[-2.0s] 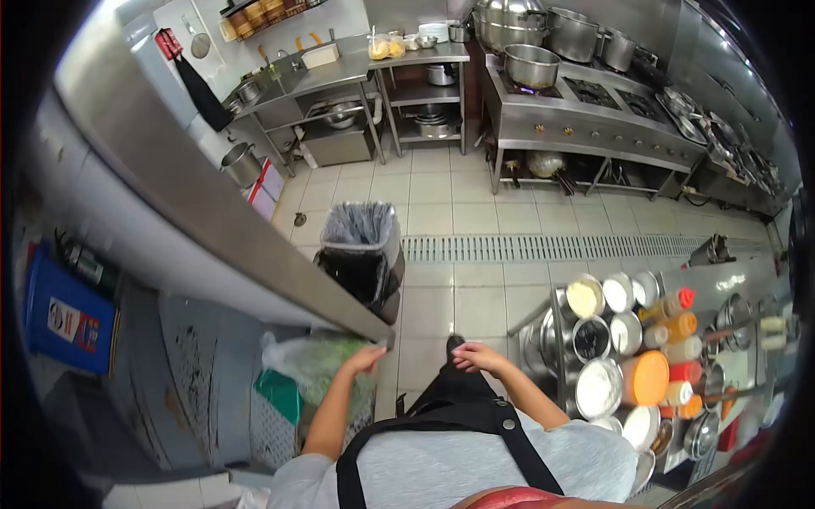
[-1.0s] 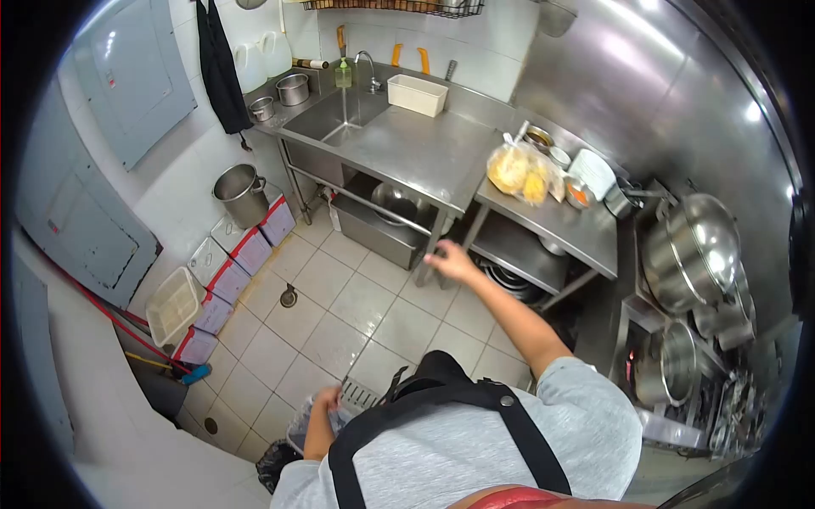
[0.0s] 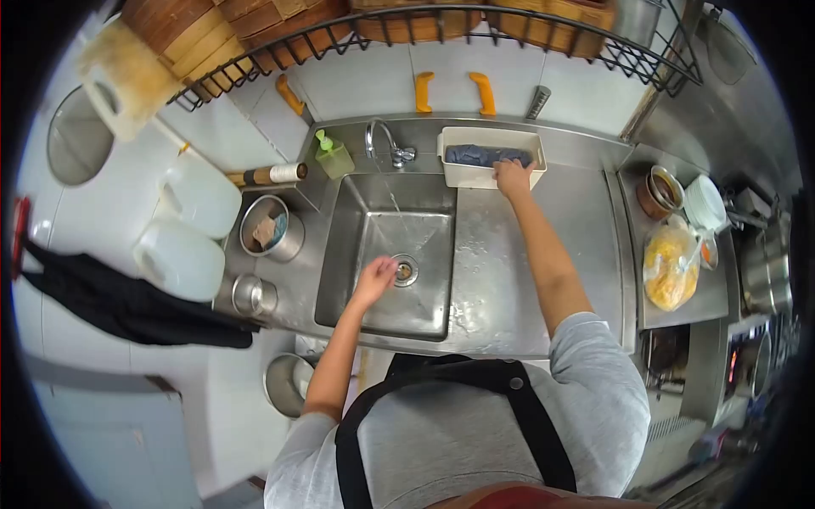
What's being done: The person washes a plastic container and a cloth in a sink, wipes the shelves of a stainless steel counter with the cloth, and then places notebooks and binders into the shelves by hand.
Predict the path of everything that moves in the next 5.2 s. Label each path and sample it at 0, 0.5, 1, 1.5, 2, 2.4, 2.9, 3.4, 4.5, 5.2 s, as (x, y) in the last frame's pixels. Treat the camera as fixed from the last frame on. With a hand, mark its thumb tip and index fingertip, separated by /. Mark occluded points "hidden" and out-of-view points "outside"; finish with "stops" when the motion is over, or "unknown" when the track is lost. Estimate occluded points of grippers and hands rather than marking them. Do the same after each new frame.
cream rectangular plastic container: (490, 159) (424, 212) (390, 255) (384, 250) (381, 223) (369, 231) (384, 224) (395, 245) (419, 220) (490, 188)
blue-gray cloth: (484, 155) (420, 215) (384, 238) (340, 266) (340, 266) (340, 266) (340, 266) (340, 266) (340, 266) (375, 275)
left hand: (396, 265)/(397, 267) (401, 252)/(399, 243) (374, 266)/(378, 268) (373, 248)/(374, 246) (394, 228)/(387, 228) (386, 242)/(387, 244) (380, 260)/(374, 262) (395, 234)/(398, 225) (386, 225)/(380, 220) (383, 274)/(390, 266)
right hand: (499, 180)/(495, 168) (436, 233)/(432, 232) (392, 153)/(404, 151) (386, 165)/(390, 160) (535, 267)/(558, 266) (388, 205)/(387, 203) (402, 224)/(409, 227) (406, 236)/(419, 238) (418, 239)/(435, 228) (479, 201)/(481, 199)

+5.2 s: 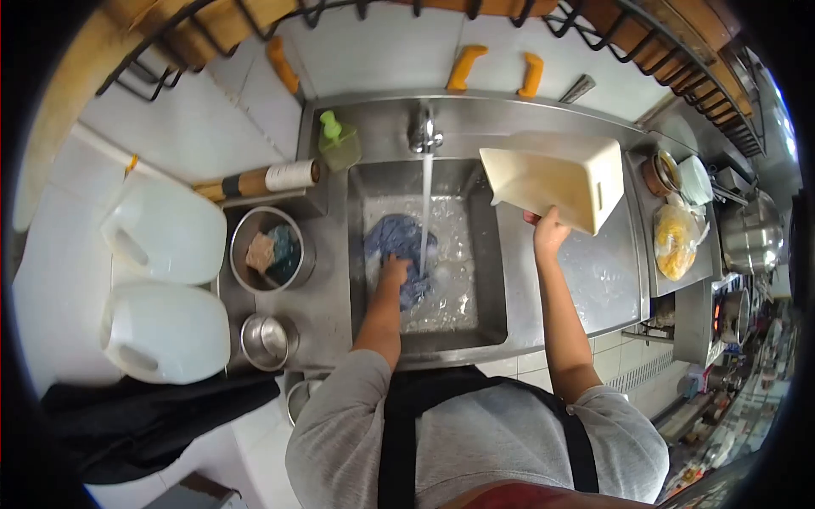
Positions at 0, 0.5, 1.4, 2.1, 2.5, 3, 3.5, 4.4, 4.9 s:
blue-gray cloth: (411, 282) (431, 280) (427, 243) (441, 249) (437, 232) (440, 243) (466, 249) (465, 252) (451, 231)
left hand: (404, 273)/(409, 262) (430, 249)/(426, 241) (414, 221)/(420, 222) (434, 214)/(425, 207) (406, 192)/(406, 195) (420, 199)/(421, 199) (425, 199)/(424, 197) (400, 179)/(419, 192) (409, 181)/(430, 180)
right hand: (552, 204)/(548, 199) (486, 194)/(467, 200) (421, 226)/(424, 221) (412, 197)/(412, 199) (424, 198)/(424, 194) (427, 214)/(432, 205) (433, 187)/(437, 182) (443, 176)/(434, 177) (425, 175)/(420, 180)

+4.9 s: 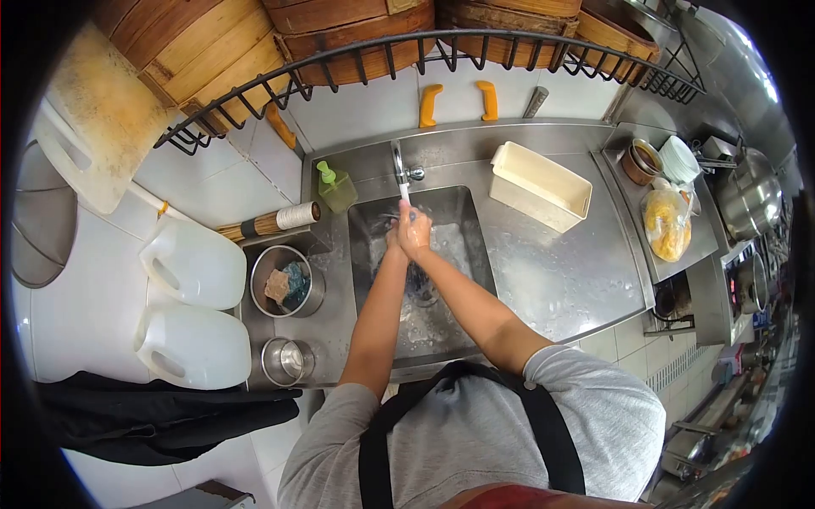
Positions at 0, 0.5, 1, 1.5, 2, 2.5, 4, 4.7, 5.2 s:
left hand: (395, 212)/(413, 208) (402, 205)/(412, 213) (392, 208)/(404, 202) (383, 207)/(407, 214) (395, 213)/(409, 212) (393, 200)/(403, 210) (399, 211)/(417, 212) (393, 198)/(406, 213) (381, 224)/(397, 217)
right hand: (401, 201)/(401, 207) (411, 188)/(411, 198) (395, 203)/(391, 207) (416, 192)/(418, 193) (389, 221)/(390, 218) (393, 199)/(398, 203) (398, 198)/(405, 200) (394, 208)/(402, 209) (381, 223)/(387, 216)

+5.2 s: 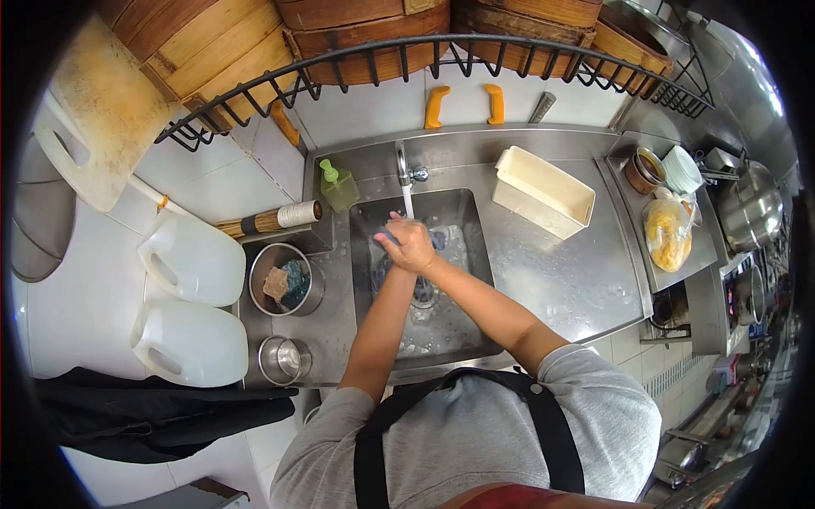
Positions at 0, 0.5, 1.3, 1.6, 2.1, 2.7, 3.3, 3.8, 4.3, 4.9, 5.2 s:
blue-gray cloth: (410, 242) (408, 239) (410, 241) (416, 263) (415, 217) (422, 234) (413, 247) (414, 250) (422, 232) (415, 226) (422, 236)
left hand: (384, 225)/(399, 219) (391, 216)/(406, 210) (397, 219)/(410, 221) (417, 251)/(415, 253) (402, 189)/(409, 194) (416, 211)/(414, 209) (392, 202)/(397, 215) (385, 198)/(413, 209) (419, 222)/(416, 214) (390, 208)/(409, 212) (407, 212)/(414, 214)
right hand: (384, 225)/(390, 218) (395, 200)/(392, 209) (389, 206)/(393, 212) (400, 201)/(401, 204) (442, 213)/(426, 215) (448, 208)/(418, 215) (413, 204)/(414, 212) (402, 216)/(403, 217) (430, 188)/(434, 186) (393, 231)/(395, 229) (441, 199)/(422, 210)

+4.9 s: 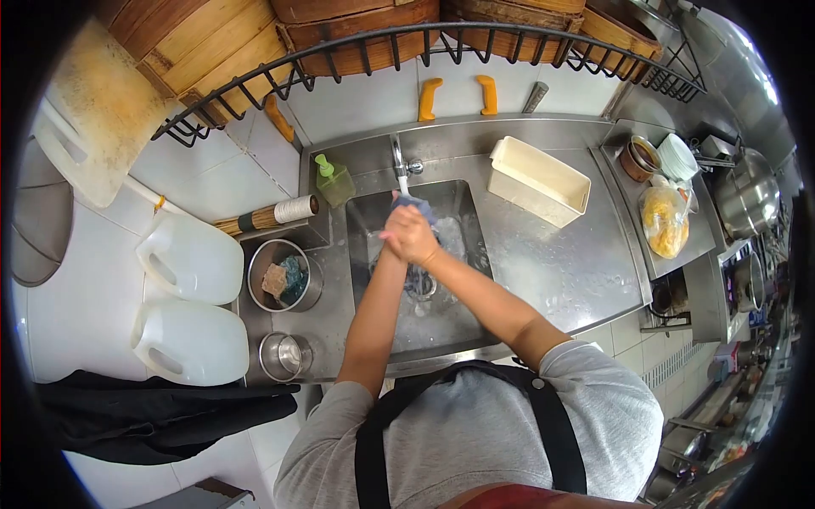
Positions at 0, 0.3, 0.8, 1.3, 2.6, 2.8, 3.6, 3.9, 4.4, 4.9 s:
blue-gray cloth: (411, 216) (419, 227) (408, 230) (417, 217) (410, 239) (407, 220) (414, 227) (407, 227) (404, 233) (413, 234)
left hand: (387, 200)/(406, 203) (403, 203)/(411, 205) (385, 204)/(399, 207) (404, 233)/(395, 228) (406, 213)/(405, 211) (408, 197)/(408, 197) (390, 203)/(398, 201) (383, 207)/(400, 208) (388, 200)/(395, 205) (405, 203)/(401, 199)
right hand: (390, 222)/(392, 219) (437, 190)/(418, 201) (399, 195)/(408, 202) (415, 188)/(420, 199) (400, 201)/(398, 203) (414, 190)/(408, 193) (402, 205)/(409, 202) (396, 208)/(404, 211) (408, 206)/(413, 207) (399, 196)/(397, 197)

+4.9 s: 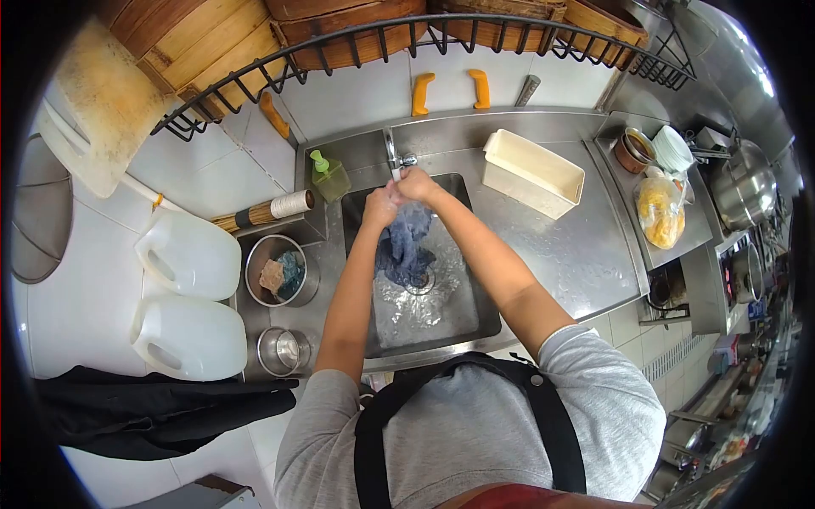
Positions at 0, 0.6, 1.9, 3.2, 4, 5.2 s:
blue-gray cloth: (407, 227) (414, 206) (414, 216) (409, 243) (404, 232) (409, 285)
left hand: (399, 196)/(395, 192) (393, 182)/(395, 184) (396, 184)/(401, 190) (402, 235)/(385, 221) (384, 201)/(404, 208) (400, 265)/(397, 268)
right hand: (393, 189)/(391, 190) (423, 185)/(414, 181) (443, 198)/(418, 201) (400, 206)/(410, 204) (417, 203)/(409, 211) (406, 303)/(407, 290)

